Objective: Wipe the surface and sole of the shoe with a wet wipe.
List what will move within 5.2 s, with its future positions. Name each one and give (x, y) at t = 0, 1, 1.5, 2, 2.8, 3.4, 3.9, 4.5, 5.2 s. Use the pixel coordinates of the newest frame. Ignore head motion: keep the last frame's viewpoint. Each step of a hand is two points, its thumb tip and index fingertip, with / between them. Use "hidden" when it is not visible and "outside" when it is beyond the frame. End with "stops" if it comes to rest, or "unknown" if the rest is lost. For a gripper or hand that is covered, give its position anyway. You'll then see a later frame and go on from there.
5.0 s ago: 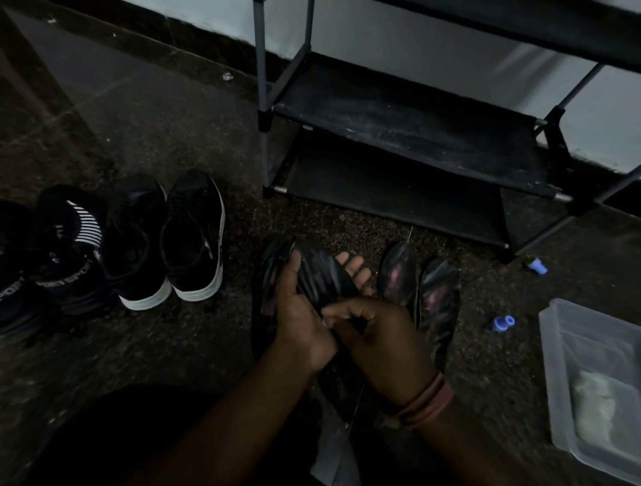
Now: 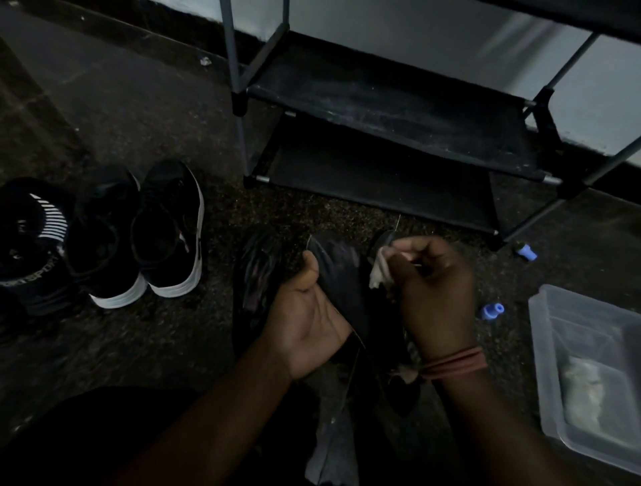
black patterned insole: (353, 296) (326, 289) (340, 295) (335, 287) (346, 294) (348, 301) (362, 310) (348, 299) (337, 344)
small white wet wipe: (382, 269) (317, 296) (350, 274) (317, 285) (359, 265) (354, 270) (370, 267) (379, 257) (332, 276)
left hand: (316, 252)/(357, 258) (278, 247)/(335, 243) (298, 253)/(356, 254) (296, 252)/(357, 257) (309, 260)/(368, 264) (314, 264)/(364, 268) (333, 278)/(377, 280) (307, 253)/(354, 257) (304, 250)/(360, 260)
right hand: (390, 248)/(393, 243) (325, 301)/(314, 291) (358, 274)/(354, 278) (325, 295)/(317, 293) (365, 275)/(358, 266) (363, 278)/(354, 270) (378, 271)/(369, 269) (388, 250)/(383, 255) (342, 287)/(330, 275)

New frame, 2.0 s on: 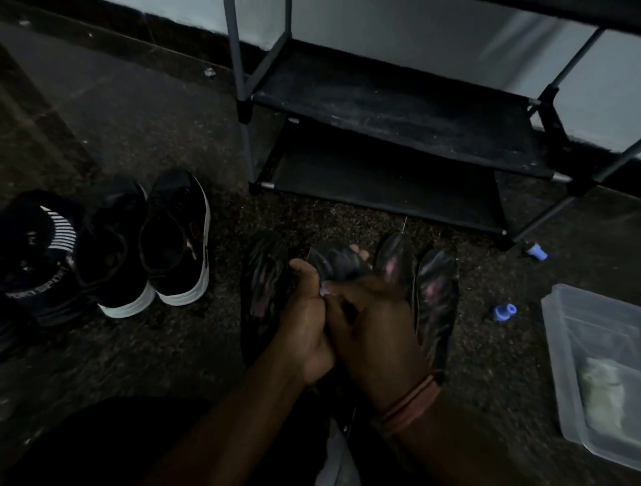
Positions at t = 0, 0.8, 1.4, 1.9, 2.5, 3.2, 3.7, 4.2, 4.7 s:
black patterned insole: (344, 291) (355, 298) (357, 304) (371, 314) (358, 303) (348, 349) (357, 358) (343, 377) (343, 380)
small white wet wipe: (327, 289) (368, 268) (362, 273) (379, 269) (387, 259) (341, 279) (356, 268) (363, 275) hidden
left hand: (303, 257)/(365, 260) (317, 264)/(377, 267) (322, 268)/(373, 271) (342, 281)/(386, 283) (314, 257)/(362, 259) (311, 254)/(368, 263) (324, 253)/(378, 256) (338, 258)/(394, 294) (349, 261)/(387, 278)
right hand: (335, 299)/(326, 297) (374, 278)/(367, 269) (372, 281)/(363, 273) (387, 274)/(378, 271) (397, 251)/(392, 257) (352, 290)/(338, 279) (368, 277)/(359, 268) (368, 281)/(360, 275) (354, 282)/(347, 281)

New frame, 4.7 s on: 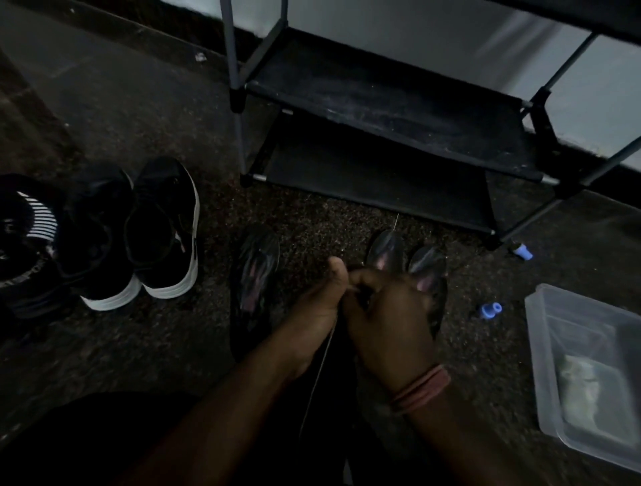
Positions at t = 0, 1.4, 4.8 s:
black patterned insole: (333, 376) (328, 354) (341, 274)
small white wet wipe: hidden (317, 300) (329, 283)
left hand: (342, 258)/(379, 276) (302, 251)/(353, 266) (330, 266)/(345, 276)
right hand: (346, 279)/(339, 277) (325, 306)/(314, 300) (340, 297)/(334, 288)

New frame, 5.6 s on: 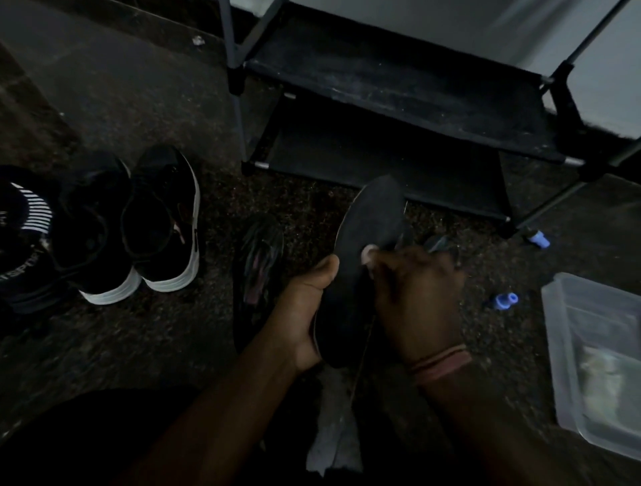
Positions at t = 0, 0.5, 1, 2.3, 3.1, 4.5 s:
black patterned insole: (359, 269) (333, 258) (362, 276) (330, 298) (313, 289) (320, 266)
small white wet wipe: (369, 256) (308, 305) (377, 260) (317, 303) (296, 303) (372, 283)
left hand: (340, 262)/(366, 262) (315, 246)/(335, 244) (349, 268)/(362, 257) (305, 243)/(355, 258) (285, 237)/(344, 245) (330, 275)/(352, 285)
right hand: (373, 260)/(369, 260) (315, 312)/(305, 317) (380, 263)/(372, 266) (320, 300)/(314, 311) (304, 308)/(290, 313) (372, 284)/(365, 290)

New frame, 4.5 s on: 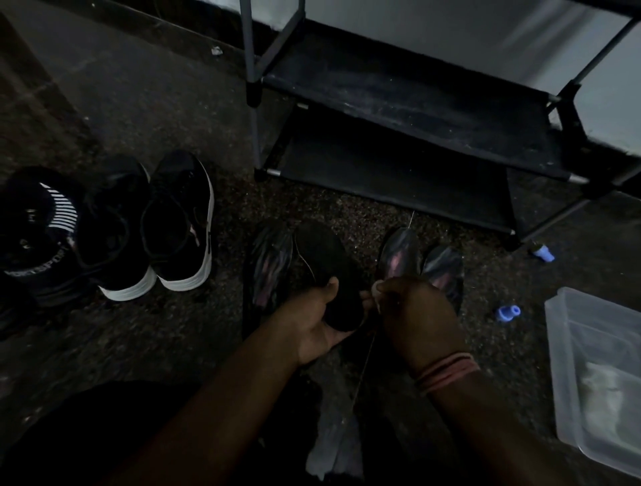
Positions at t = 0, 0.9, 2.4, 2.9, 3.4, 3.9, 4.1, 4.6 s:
black patterned insole: (329, 273) (306, 301) stops
black patterned insole: (266, 281) (266, 282) (277, 445) (205, 447) (251, 402) (254, 435) (262, 438) (259, 412)
small white wet wipe: (378, 291) (343, 319) (271, 441) (257, 449) (267, 458) (267, 458) (305, 425) (241, 483)
left hand: (337, 282)/(358, 292) (278, 289)/(245, 276) (225, 368)/(326, 387) (243, 375)/(325, 385) (246, 356)/(325, 357) (250, 363)/(323, 361) (262, 370)/(332, 366) (246, 356)/(315, 351)
right hand: (378, 292)/(371, 297) (341, 319)/(340, 319) (278, 480)/(256, 460) (255, 482)/(244, 473) (273, 473)/outside (274, 479)/outside (315, 439)/(308, 467) outside

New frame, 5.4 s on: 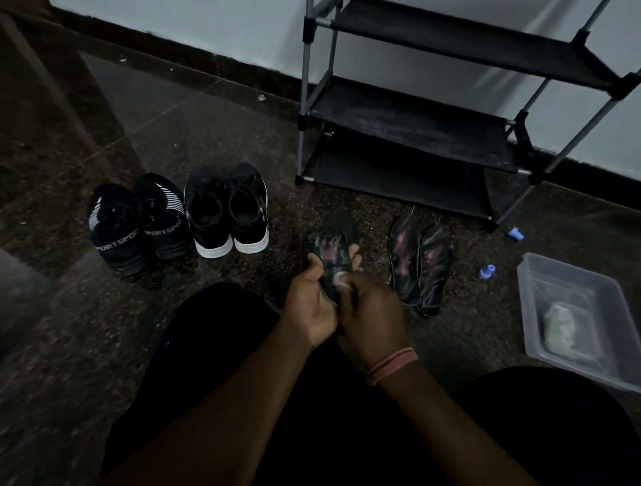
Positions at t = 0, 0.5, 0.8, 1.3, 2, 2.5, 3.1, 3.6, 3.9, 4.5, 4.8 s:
black patterned insole: (332, 261) (328, 257) (327, 254) (336, 249) (319, 270) (329, 265) (331, 270) (327, 272) stops
small white wet wipe: (340, 279) (341, 277) (347, 273) (353, 270) (325, 295) (349, 274) (345, 280) (332, 295) (330, 299) (328, 301) (335, 295)
left hand: (316, 254)/(350, 256) (314, 254)/(349, 252) (314, 253)/(349, 250) (344, 261)/(365, 259) (299, 249)/(348, 256) (314, 251)/(353, 256) (314, 252)/(354, 257) (314, 256)/(348, 260) (311, 264)/(346, 267) (307, 264)/(347, 265) (311, 261)/(345, 264)
right hand: (343, 287)/(336, 285) (343, 282)/(337, 282) (349, 283)/(342, 275) (356, 281)/(352, 273) (331, 302)/(320, 297) (355, 284)/(352, 287) (354, 291)/(343, 292) (337, 311)/(331, 317) (336, 313)/(333, 322) (332, 310)/(327, 308) (336, 305)/(332, 308)

